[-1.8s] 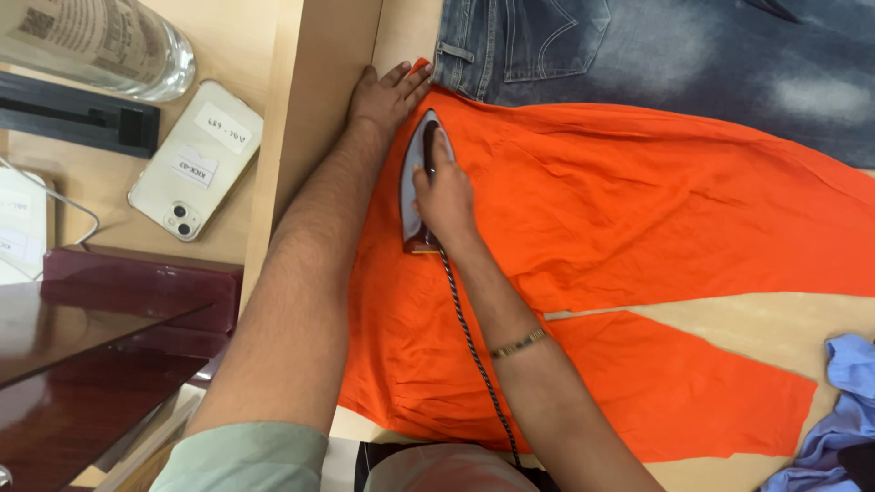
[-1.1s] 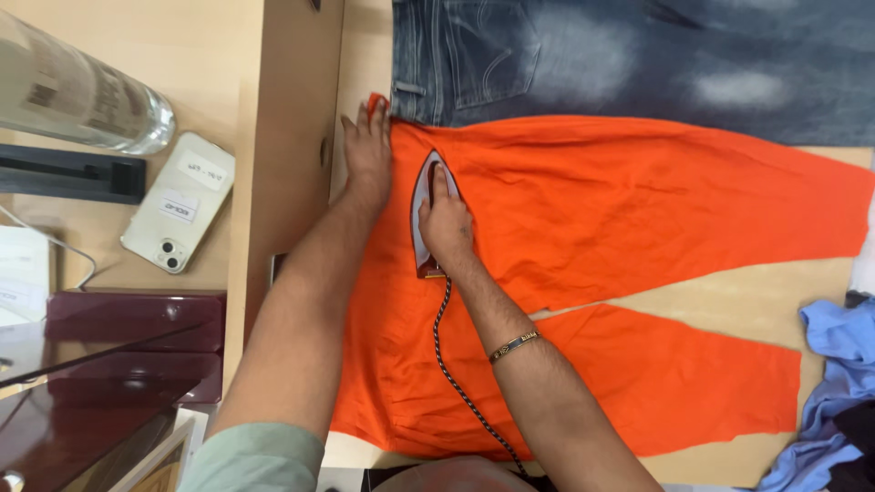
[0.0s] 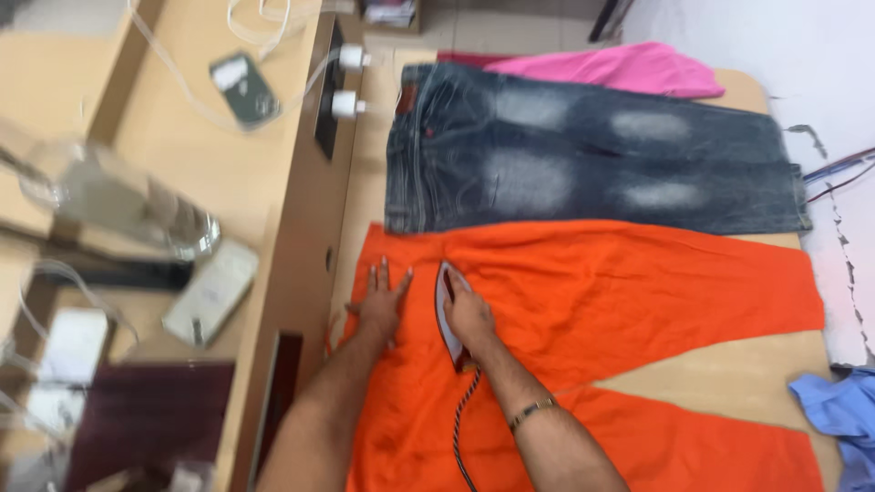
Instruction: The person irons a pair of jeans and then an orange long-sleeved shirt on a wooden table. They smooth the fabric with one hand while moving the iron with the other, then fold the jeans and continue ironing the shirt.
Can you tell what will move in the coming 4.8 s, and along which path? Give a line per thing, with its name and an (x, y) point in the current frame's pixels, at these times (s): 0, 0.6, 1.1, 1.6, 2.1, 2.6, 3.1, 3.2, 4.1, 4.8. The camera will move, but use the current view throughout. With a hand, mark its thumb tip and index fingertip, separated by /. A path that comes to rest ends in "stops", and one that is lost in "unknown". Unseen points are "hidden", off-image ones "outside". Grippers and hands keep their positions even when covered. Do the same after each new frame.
corded clothes iron: (453, 314) (488, 307) (505, 307) (514, 319) (522, 313) (532, 321) (530, 322) (533, 324) (574, 319) (600, 329)
left hand: (391, 343)/(412, 265) (388, 344)/(412, 264) (400, 299)/(407, 265) (471, 351)/(479, 278) stops
right hand: (447, 301)/(453, 269) (485, 297)/(495, 267) (500, 292)/(509, 261) (506, 300)/(514, 270) (520, 300)/(529, 270) (526, 305)/(536, 276) (530, 307)/(542, 277) (532, 309)/(544, 280) (572, 307)/(580, 274) (597, 318)/(607, 287)

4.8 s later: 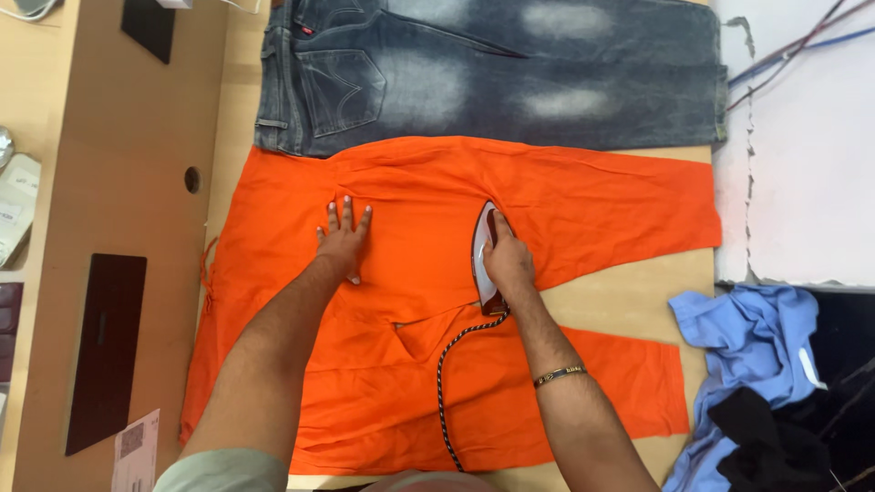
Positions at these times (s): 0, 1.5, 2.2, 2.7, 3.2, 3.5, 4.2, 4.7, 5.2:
corded clothes iron: (488, 257) (497, 209) (508, 222) (576, 236) (513, 270) (551, 274) (563, 247) (476, 228) (580, 209)
right hand: (485, 246)/(499, 212) (500, 198)/(507, 157) (515, 222)/(513, 177) (586, 228)/(587, 187) (517, 259)/(517, 218) (562, 268)/(561, 225) (564, 243)/(577, 199) (468, 229)/(462, 183) (577, 196)/(598, 163)

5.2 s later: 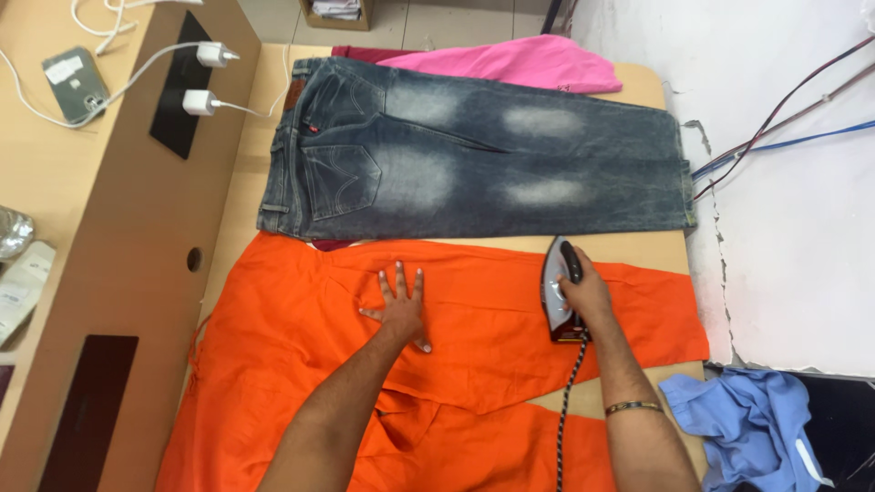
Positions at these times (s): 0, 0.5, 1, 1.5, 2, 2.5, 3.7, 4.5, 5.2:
corded clothes iron: (563, 290) (568, 287) (520, 322) (640, 309) (593, 329) (645, 327) (647, 330) (642, 473) outside
orange trousers: (417, 376) (417, 376) (417, 376) (417, 376) (417, 376) (417, 376) (417, 376) (417, 376) (422, 407)
left hand: (430, 352)/(420, 270) (425, 357)/(418, 273) (450, 352)/(448, 271) (502, 359)/(490, 281) (523, 367)/(522, 283) (523, 367)/(518, 282) (514, 362)/(506, 279) outside/(535, 476) outside
right hand: (559, 277)/(577, 245) (567, 276)/(586, 246) (514, 319)/(520, 279) (637, 299)/(652, 265) (596, 329)/(602, 289) (643, 318)/(663, 280) (650, 319)/(671, 287) outside outside

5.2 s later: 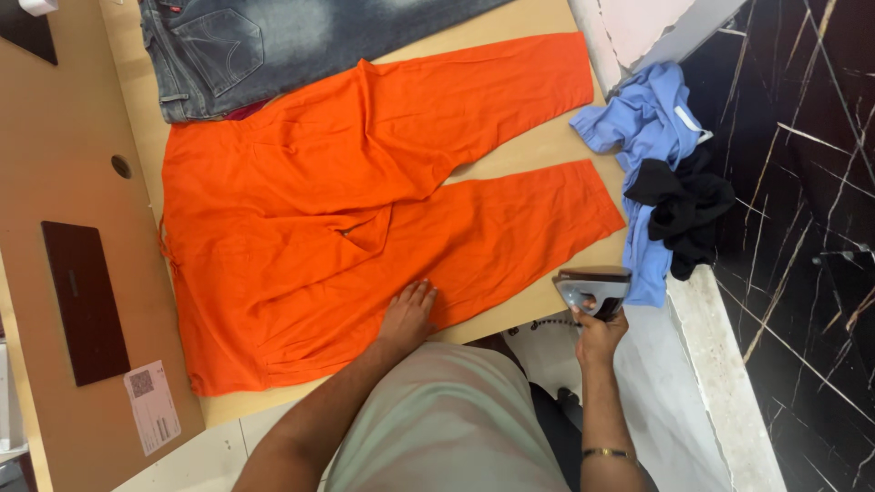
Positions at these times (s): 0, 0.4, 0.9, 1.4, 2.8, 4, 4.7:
corded clothes iron: (595, 291) (603, 273) (604, 267) (599, 263) (587, 254) stops
orange trousers: (366, 221) (367, 223) (359, 218) (357, 224) (353, 213) (315, 273) (347, 142)
left hand: (431, 326)/(433, 288) (419, 324)/(416, 284) (405, 312)/(402, 280) (385, 331)/(380, 304) (278, 355)/(244, 389) (65, 411)/(67, 410) outside/(9, 171)
right hand: (574, 309)/(594, 295) (580, 289)/(599, 285) (578, 281)/(610, 261) (573, 273)/(597, 263) (506, 241)/(526, 253) (604, 214)/(590, 223) outside

